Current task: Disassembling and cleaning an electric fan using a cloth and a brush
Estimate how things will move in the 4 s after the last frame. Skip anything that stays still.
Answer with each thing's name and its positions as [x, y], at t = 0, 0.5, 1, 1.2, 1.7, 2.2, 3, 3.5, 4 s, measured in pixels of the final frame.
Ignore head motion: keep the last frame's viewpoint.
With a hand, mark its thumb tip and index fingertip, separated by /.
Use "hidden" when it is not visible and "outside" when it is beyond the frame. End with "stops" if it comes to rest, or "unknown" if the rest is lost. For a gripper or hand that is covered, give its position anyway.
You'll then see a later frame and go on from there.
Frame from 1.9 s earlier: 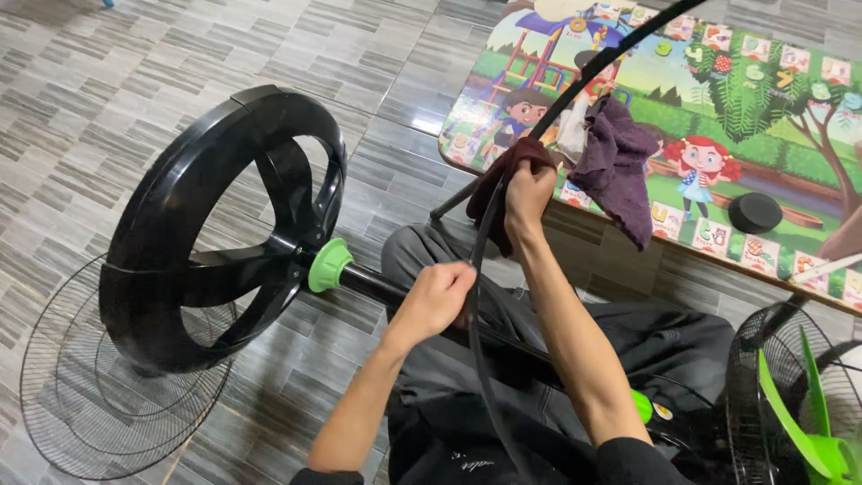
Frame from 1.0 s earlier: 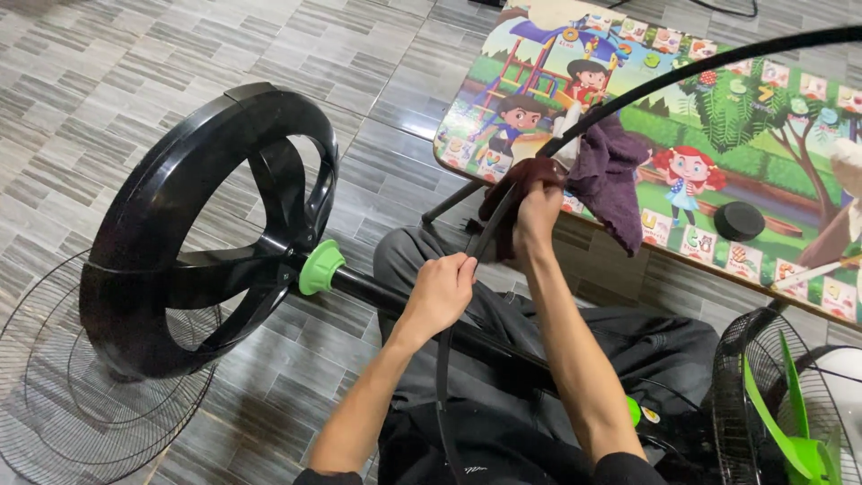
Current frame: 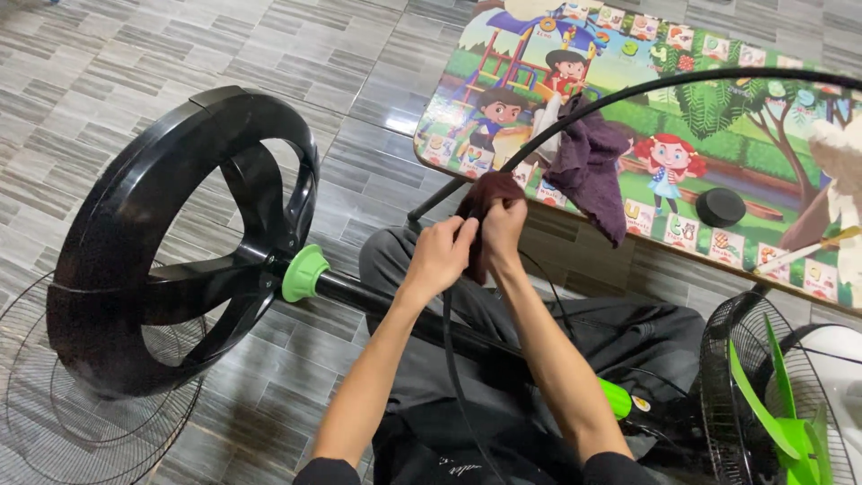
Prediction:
black plastic fan guard rim: [528, 148] [561, 143] [544, 168] [543, 158] [551, 174] [542, 164] [546, 153] [541, 161] [532, 169]
maroon cloth: [488, 198] [508, 192] [488, 219] [486, 215] [542, 194] [485, 218] [491, 211] [490, 216] [486, 219]
left hand: [469, 226]/[467, 253] [453, 273]/[444, 306] [442, 243]/[424, 271] [455, 218]/[448, 244] [421, 274]/[413, 304] [450, 234]/[440, 260] [444, 266]/[431, 290] [452, 272]/[436, 300] [448, 278]/[435, 311]
right hand: [497, 189]/[491, 194] [540, 164]/[536, 156] [503, 192]/[502, 201] [494, 192]/[490, 203] [567, 179]/[563, 175] [504, 196]/[491, 204] [526, 175]/[516, 172] [516, 181]/[502, 190] [501, 192]/[494, 203]

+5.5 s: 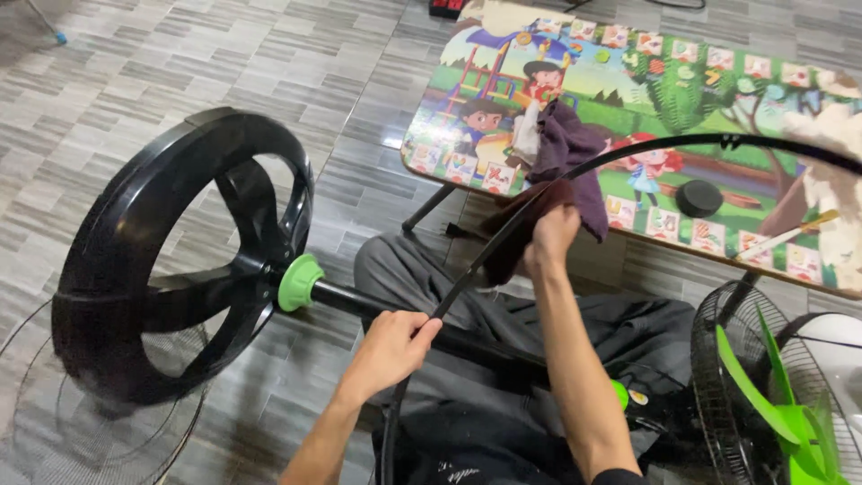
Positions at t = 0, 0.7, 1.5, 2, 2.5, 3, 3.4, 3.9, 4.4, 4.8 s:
black plastic fan guard rim: [559, 179] [550, 185] [567, 209] [560, 213] [548, 218] [551, 221] [534, 225] [516, 225] [522, 230] [512, 218]
maroon cloth: [519, 225] [490, 249] [509, 258] [523, 257] [488, 270] [537, 248] [496, 264] [497, 256] [496, 268] [499, 251]
left hand: [436, 318]/[417, 349] [474, 268]/[461, 292] [470, 280]/[453, 301] [462, 286]/[449, 306] [465, 278]/[455, 298] [471, 283]/[456, 301] [468, 273]/[459, 304] [471, 270]/[463, 300] stops
right hand: [555, 195]/[549, 189] [503, 240]/[490, 251] [515, 238]/[512, 246] [557, 221]/[550, 228] [488, 266]/[485, 269] [541, 233]/[538, 237] [498, 256]/[489, 261] [488, 254]/[486, 262] [490, 267]/[493, 270] [484, 255]/[489, 261]

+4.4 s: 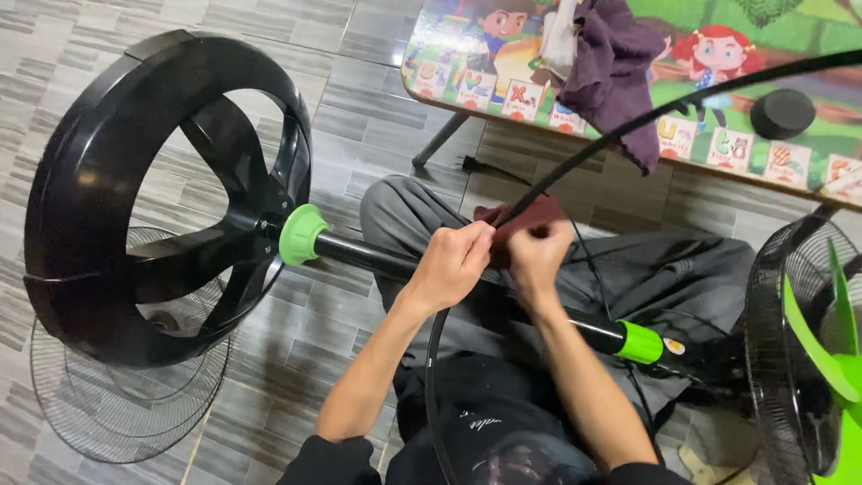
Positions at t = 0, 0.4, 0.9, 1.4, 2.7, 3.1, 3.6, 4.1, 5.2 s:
black plastic fan guard rim: [552, 176] [540, 161] [584, 122] [548, 142] [511, 174] [529, 180] [512, 210] [551, 190] [592, 142]
maroon cloth: [519, 220] [523, 202] [517, 212] [534, 200] [520, 223] [532, 208] [535, 208] [567, 165] [549, 195]
left hand: [491, 229]/[481, 262] [487, 227]/[483, 265] [488, 221]/[485, 254] [489, 224]/[486, 260] [483, 225]/[497, 258] [493, 228]/[496, 257] [502, 236]/[506, 254] [497, 258]/[489, 283] [487, 247]/[480, 275]
right hand: [511, 218]/[514, 223] [503, 207]/[509, 215] [502, 211]/[500, 219] [506, 214]/[510, 222] [513, 221]/[504, 238] [509, 214]/[507, 223] [532, 219]/[529, 212] [627, 122]/[618, 132] [581, 158]/[575, 175]

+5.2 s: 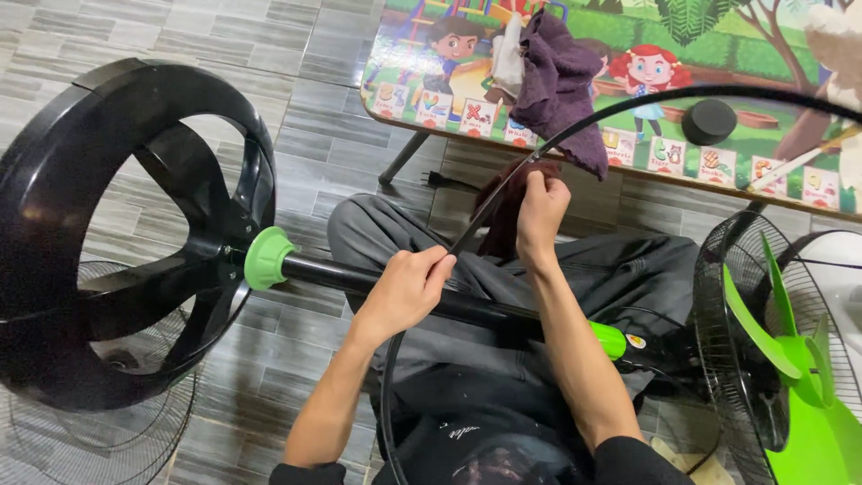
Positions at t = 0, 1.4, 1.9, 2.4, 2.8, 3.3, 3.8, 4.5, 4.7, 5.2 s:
black plastic fan guard rim: [536, 154] [549, 156] [536, 159] [532, 151] [510, 135] [503, 134] [432, 137] [449, 147] [456, 144] [535, 88]
maroon cloth: [505, 205] [507, 207] [510, 217] [500, 198] [477, 193] [472, 198] [460, 236] [452, 180] stops
small wooden paintbrush: [803, 159] [803, 159] [803, 159] [803, 159] [803, 159] [803, 159] [803, 159] [817, 117] [789, 59] [558, 140]
left hand: [448, 255]/[444, 283] [476, 234]/[466, 254] [457, 235]/[452, 254] [446, 233]/[443, 260] [454, 246]/[453, 268] [448, 238]/[449, 262] [409, 212]/[432, 205] [433, 211]/[448, 215] [450, 188]/[465, 194] [525, 110]/[541, 123]
right hand: [531, 169]/[526, 185] [529, 184]/[501, 183] [526, 190]/[504, 189] [494, 180]/[491, 188] [492, 179]/[485, 191] [482, 185]/[477, 203] [504, 217]/[514, 221] [801, 140]/[804, 151] [759, 75]/[758, 77] [567, 179]/[576, 176]

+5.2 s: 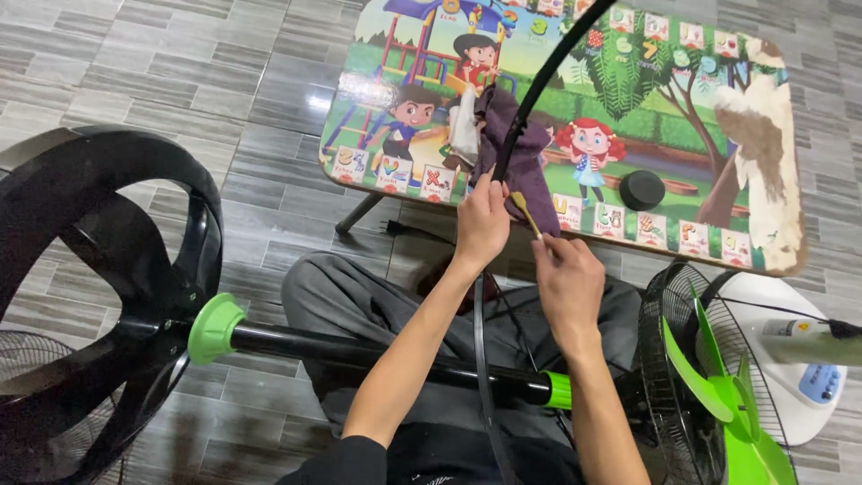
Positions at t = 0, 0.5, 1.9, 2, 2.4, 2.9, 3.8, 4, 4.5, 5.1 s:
black plastic fan guard rim: [504, 159] [515, 164] [503, 189] [502, 190] [505, 181] [507, 190] [510, 180] [508, 184] [517, 161] [518, 168]
small wooden paintbrush: [533, 226] [546, 190] [511, 227] [507, 230] [502, 224] [519, 222] [539, 230] [538, 204] [520, 183] [514, 199]
left hand: [495, 180]/[510, 190] [491, 200]/[500, 222] [479, 245]/[490, 266] [478, 244]/[489, 266] [480, 246]/[490, 268] [471, 246]/[489, 239] [499, 207]/[505, 183] [497, 205]/[503, 182] [503, 205]/[509, 178] [503, 209]/[509, 183]
right hand: [535, 245]/[543, 242] [545, 217]/[548, 201] [507, 259]/[505, 251] [503, 258]/[503, 251] [507, 248]/[502, 248] [523, 251]/[517, 244] [535, 258]/[536, 261] [534, 237]/[532, 239] [514, 221]/[515, 228] [512, 228]/[514, 234]

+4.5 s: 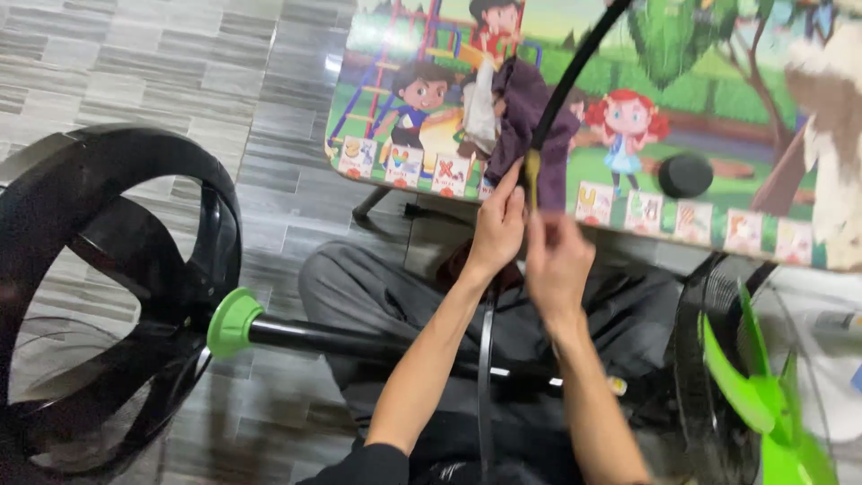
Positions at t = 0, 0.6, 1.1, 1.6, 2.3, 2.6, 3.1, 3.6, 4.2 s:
black plastic fan guard rim: [536, 145] [537, 154] [541, 150] [541, 153] [539, 149] [543, 149] [544, 149] [539, 165] [528, 168]
small wooden paintbrush: [533, 189] [530, 206] [537, 200] [534, 204] [534, 192] [536, 193] [539, 190] [529, 212] [579, 230]
left hand: [519, 196]/[526, 165] [519, 201]/[526, 171] [521, 200]/[527, 170] [522, 202]/[529, 172] [520, 203]/[526, 176] [519, 205]/[526, 178] [520, 206]/[527, 179] [518, 208]/[524, 183] [515, 203]/[524, 176]
right hand: [530, 218]/[531, 224] [528, 225]/[530, 231] [533, 223]/[533, 229] [532, 226]/[530, 232] [531, 220]/[532, 226] [530, 228]/[530, 236] [535, 220]/[533, 225] [529, 230]/[528, 237] [577, 255]/[579, 261]

